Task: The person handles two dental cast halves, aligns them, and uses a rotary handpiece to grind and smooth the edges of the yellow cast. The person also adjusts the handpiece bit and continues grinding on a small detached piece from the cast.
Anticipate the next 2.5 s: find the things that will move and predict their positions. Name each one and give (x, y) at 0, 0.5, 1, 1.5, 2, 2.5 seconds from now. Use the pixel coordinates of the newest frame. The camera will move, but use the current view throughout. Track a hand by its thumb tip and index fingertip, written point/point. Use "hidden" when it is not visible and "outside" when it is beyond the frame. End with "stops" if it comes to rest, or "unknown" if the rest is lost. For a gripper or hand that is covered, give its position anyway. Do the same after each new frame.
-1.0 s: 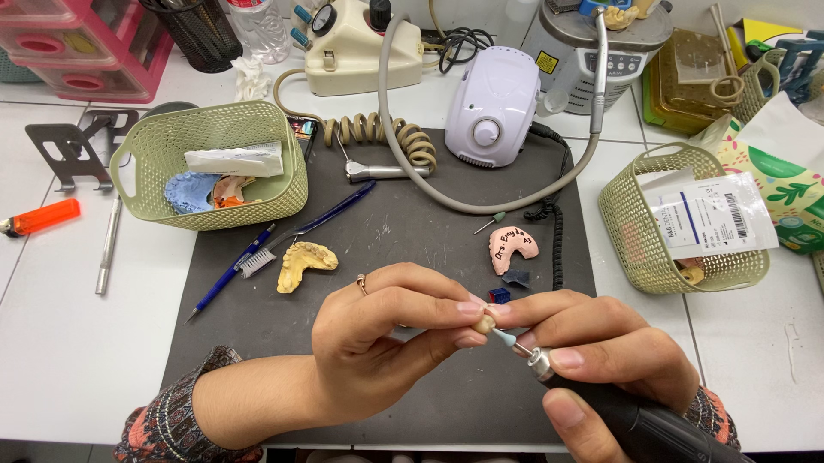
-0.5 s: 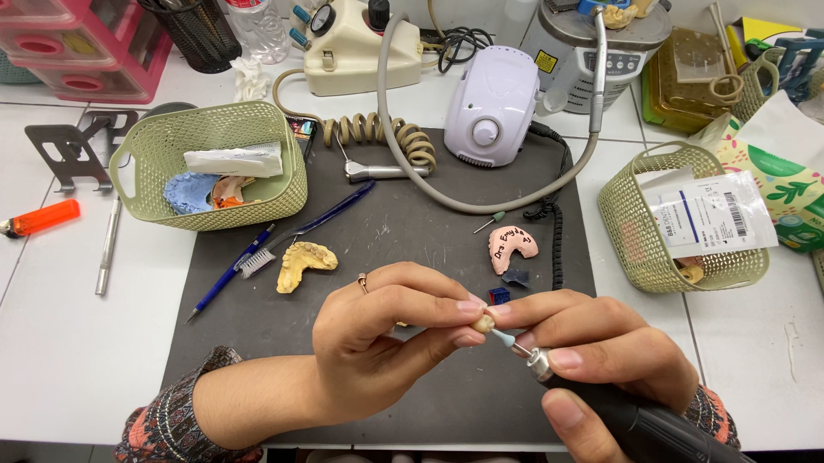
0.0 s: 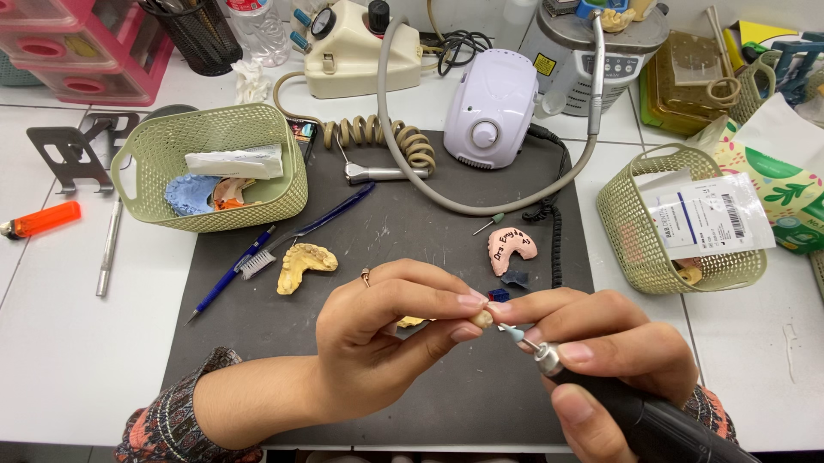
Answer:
black rotary handpiece: (646, 419) (679, 361) (560, 292) (539, 296) stops
small beige tooth piece: (482, 319) (469, 298) (418, 260) (416, 277) (412, 277) hidden
left hand: (473, 330)/(468, 308) (461, 317)/(456, 281) (420, 263)/(425, 248) (418, 281)/(415, 272) (414, 283)/(408, 271) (415, 281)/(415, 251)
right hand: (574, 385)/(583, 352) (619, 306)/(605, 277) (493, 237)/(500, 224) (477, 245)/(484, 233) stops

